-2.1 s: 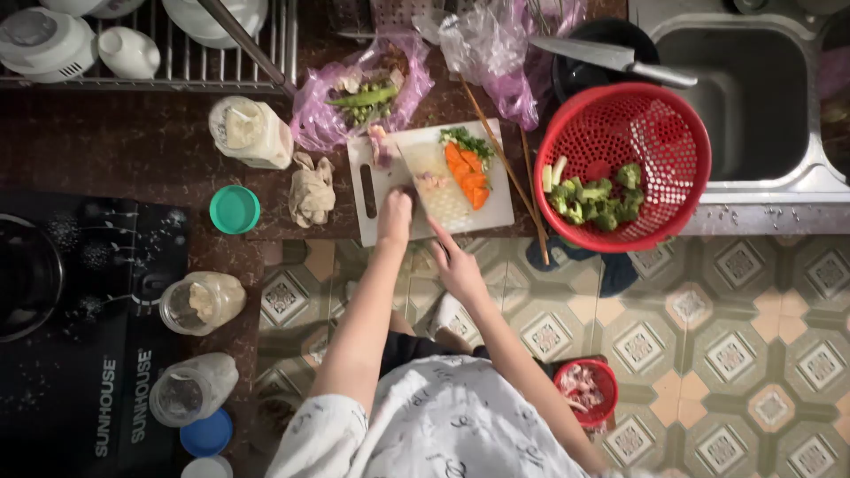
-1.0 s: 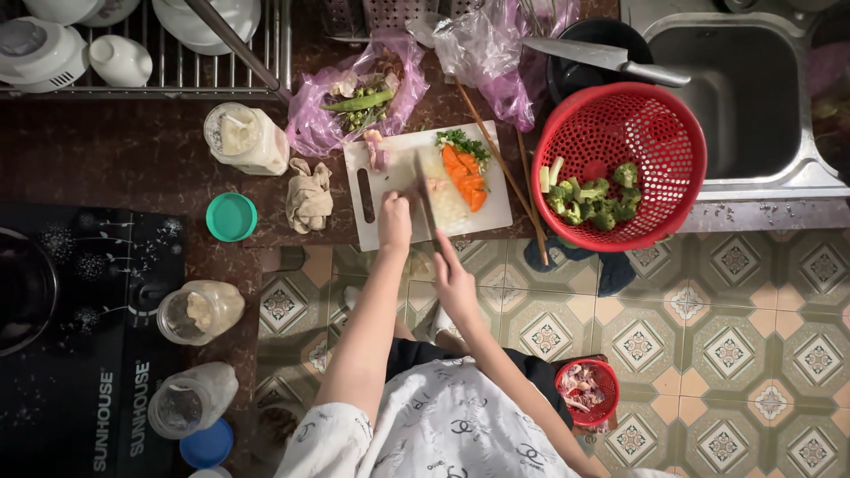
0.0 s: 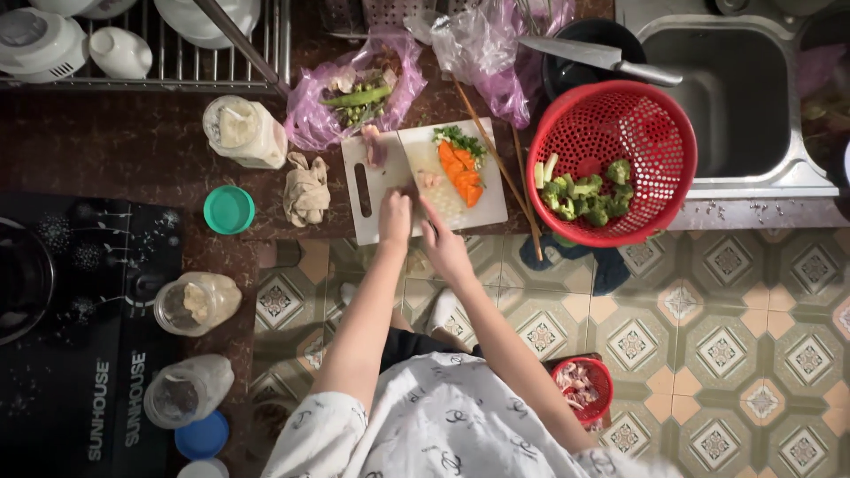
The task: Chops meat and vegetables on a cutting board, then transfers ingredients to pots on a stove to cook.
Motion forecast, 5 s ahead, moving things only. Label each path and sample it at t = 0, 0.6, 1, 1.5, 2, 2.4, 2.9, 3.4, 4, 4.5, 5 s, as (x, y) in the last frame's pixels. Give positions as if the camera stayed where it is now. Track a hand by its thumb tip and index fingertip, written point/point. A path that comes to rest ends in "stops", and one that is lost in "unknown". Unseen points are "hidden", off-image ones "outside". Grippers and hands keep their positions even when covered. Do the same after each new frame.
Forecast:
cleaver with black handle: (416, 186) (426, 189) (435, 184) (449, 198) (446, 200) (431, 224) (418, 224) (412, 199) (418, 216) (438, 201) (447, 193)
left hand: (404, 200)/(406, 197) (399, 200)/(402, 197) (400, 182)/(406, 183) (398, 174)/(404, 172) (407, 183)/(407, 193) (399, 188)/(391, 180) (406, 188)/(397, 188) (395, 190)/(398, 187) (396, 196)/(396, 193) (405, 192)/(398, 183) (394, 146)/(381, 151)
right hand: (424, 227)/(425, 199) (434, 234)/(437, 207) (447, 230)/(450, 203) (461, 254)/(467, 225) (458, 257)/(464, 229) (445, 272)/(445, 242) (434, 279)/(434, 249) (424, 248)/(424, 219) (430, 261)/(431, 233) (450, 260)/(453, 231) (458, 260)/(463, 230)

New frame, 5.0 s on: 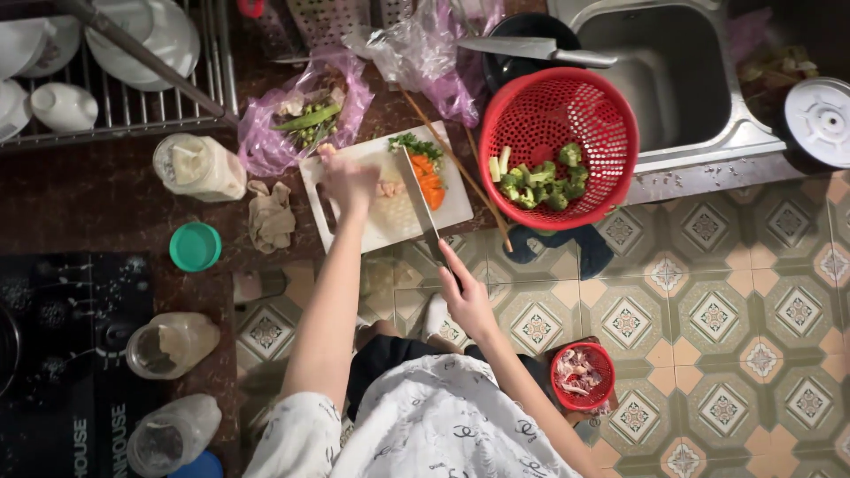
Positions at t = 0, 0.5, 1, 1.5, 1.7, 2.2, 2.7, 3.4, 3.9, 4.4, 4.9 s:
cleaver with black handle: (421, 207) (428, 229) (408, 205) (411, 210) (400, 225) (383, 249) (381, 268) (397, 262) (344, 301) (341, 224) (362, 239)
piece of raw meat: (371, 209) (365, 210) (358, 212) (370, 203) (358, 240) (358, 240) (358, 240) (358, 240) (358, 240) (333, 232) (351, 217)
left hand: (369, 166)/(358, 172) (583, 43)/outside (353, 216)/(338, 205) (374, 216)/(364, 205) (375, 221)/(377, 216) (371, 256)/(369, 257) (373, 273)/(369, 260) (385, 272)/(382, 269) (329, 307)/(334, 300) (320, 213)/(332, 210) (342, 225)/(340, 225)
right hand: (440, 273)/(442, 242) (438, 278)/(440, 247) (429, 264)/(429, 235) (430, 271)/(432, 239) (420, 283)/(435, 238) (605, 124)/(605, 108) (633, 60)/(649, 58) (550, 74)/(547, 69) (339, 165)/(314, 147) (349, 257)/(342, 222) (383, 292)/(386, 261)

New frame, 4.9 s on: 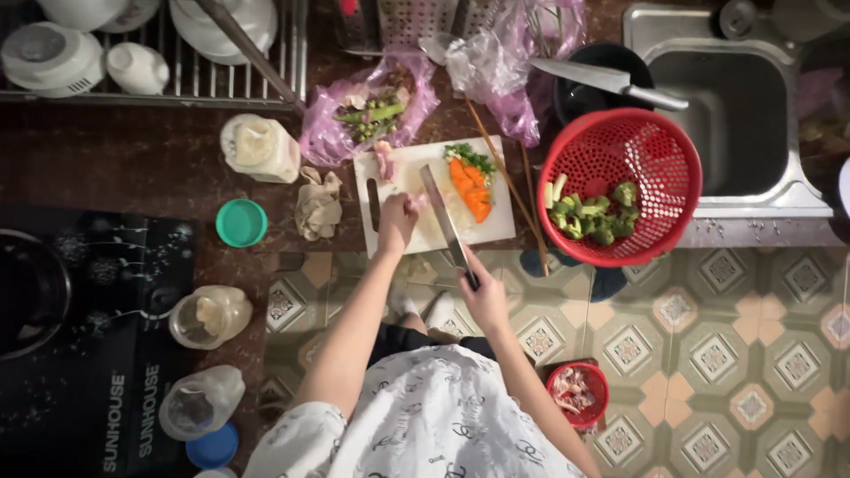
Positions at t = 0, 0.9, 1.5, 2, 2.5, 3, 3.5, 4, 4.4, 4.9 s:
cleaver with black handle: (446, 223) (428, 214) (424, 183) (442, 217) (432, 225) (426, 220) (422, 210) (436, 212) (436, 222) (432, 226)
left hand: (414, 209)/(413, 208) (410, 203)/(413, 196) (410, 204)/(414, 197) (411, 205)/(404, 184) (408, 202)/(412, 194) (399, 201)/(405, 196) (403, 200)/(407, 192) (402, 198)/(402, 190) (409, 200)/(408, 194) (407, 200)/(410, 194)
right hand: (462, 278)/(467, 248) (436, 266)/(435, 230) (433, 243)/(433, 202) (450, 269)/(453, 231) (442, 278)/(442, 239) (437, 274)/(436, 235) (433, 264)/(434, 226) (448, 271)/(450, 232) (446, 277)/(447, 240) (442, 279)/(441, 240)

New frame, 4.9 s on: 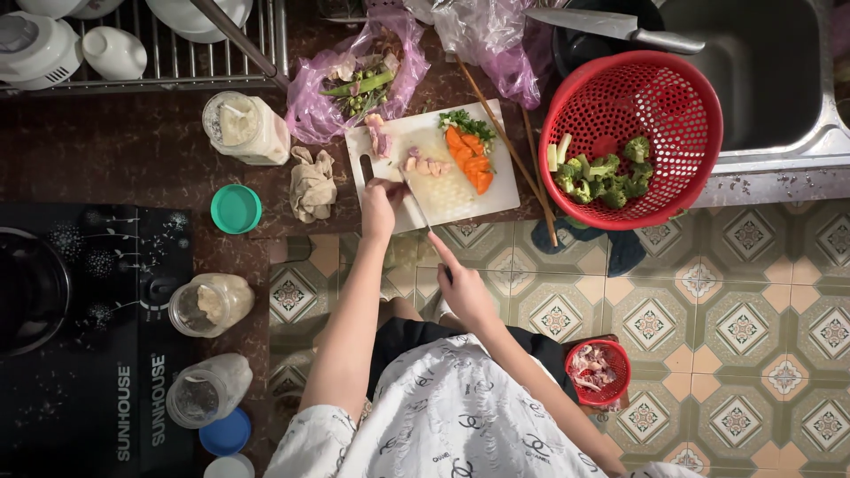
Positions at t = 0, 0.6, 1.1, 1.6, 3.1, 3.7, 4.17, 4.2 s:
cleaver with black handle: (422, 216) (437, 211) (444, 203) (425, 226) (423, 217) (445, 219) (432, 226) (431, 227)
right hand: (438, 270)/(433, 231) (448, 268)/(451, 228) (454, 265)/(461, 225) (455, 272)/(436, 242) (446, 270)/(433, 237) (458, 272)/(463, 236) (448, 278)/(444, 241) (447, 278)/(443, 241)

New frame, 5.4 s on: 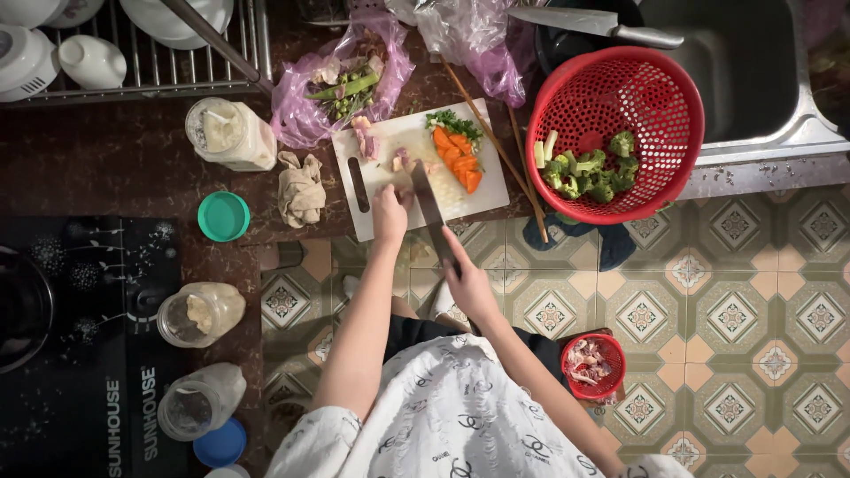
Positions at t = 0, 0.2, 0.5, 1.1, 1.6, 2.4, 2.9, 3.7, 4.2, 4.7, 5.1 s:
cleaver with black handle: (432, 215) (450, 214) (441, 215) (431, 221) (425, 210) (452, 215) (426, 211) (462, 200) (491, 201) (480, 195) (473, 200)
piece of raw meat: (405, 194) (407, 192) (409, 186) (401, 186) (401, 188) (400, 191) (401, 206) (413, 190) (405, 198) (406, 191) (423, 188)
left hand: (404, 191)/(398, 190) (405, 192)/(400, 192) (412, 186)/(405, 176) (397, 185)/(403, 181) (396, 186)/(403, 187) (399, 191)/(397, 185) (401, 205)/(401, 195) (419, 194)/(406, 189) (343, 102)/(339, 81) (409, 189)/(396, 194) (420, 191)/(424, 183)
right hand: (444, 264)/(446, 227) (456, 268)/(463, 232) (456, 272)/(456, 234) (443, 271)/(435, 236) (449, 264)/(433, 225) (466, 273)/(468, 236) (447, 264)/(439, 229) (472, 266)/(481, 228) (494, 268)/(510, 227) (485, 260)/(500, 219) (479, 260)/(491, 219)

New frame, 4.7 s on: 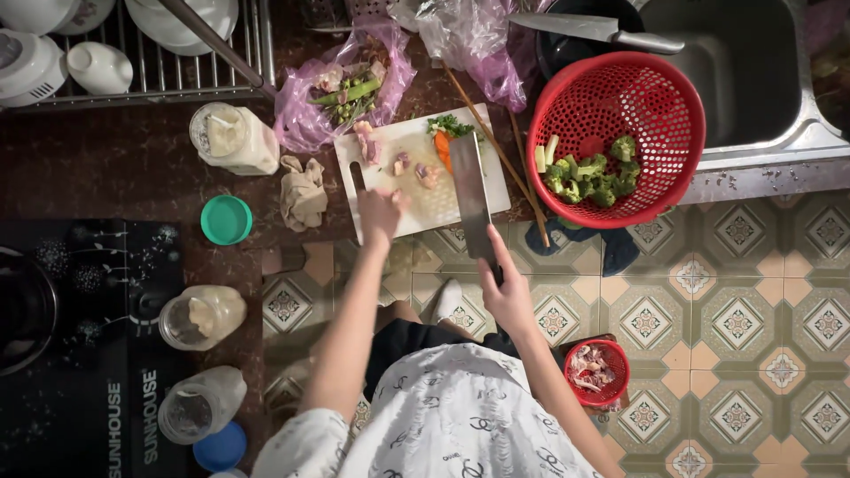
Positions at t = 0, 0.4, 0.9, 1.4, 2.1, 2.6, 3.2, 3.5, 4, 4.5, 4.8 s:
cleaver with black handle: (473, 202) (466, 207) (462, 209) (441, 227) (480, 213) (486, 217) (476, 206) (477, 207) (442, 225) (432, 228) (426, 218)
piece of raw meat: (400, 199) (414, 196) (414, 203) (410, 204) (399, 175) stops
long pink piece of raw meat: (368, 142) (368, 142) (368, 142) (368, 142) (368, 142) (382, 169) (368, 209) (377, 204) (380, 210) (386, 208) (389, 209)
left hand: (405, 197)/(393, 202) (415, 198)/(419, 190) (413, 208)/(403, 198) (415, 208)/(412, 203) (385, 179)/(374, 159) (392, 163)/(382, 163) (366, 176)/(377, 177) (389, 194)/(388, 178) (422, 198)/(418, 199) (411, 201)/(413, 195) (411, 200)/(410, 187)
right hand: (479, 266)/(493, 225) (472, 266)/(484, 225) (472, 268)/(481, 228) (458, 281)/(455, 245) (485, 272)/(494, 234) (491, 279)/(503, 241) (482, 269)/(494, 228) (482, 268)/(495, 228) (462, 277)/(458, 240) (451, 276)/(444, 240) (445, 269)/(438, 231)

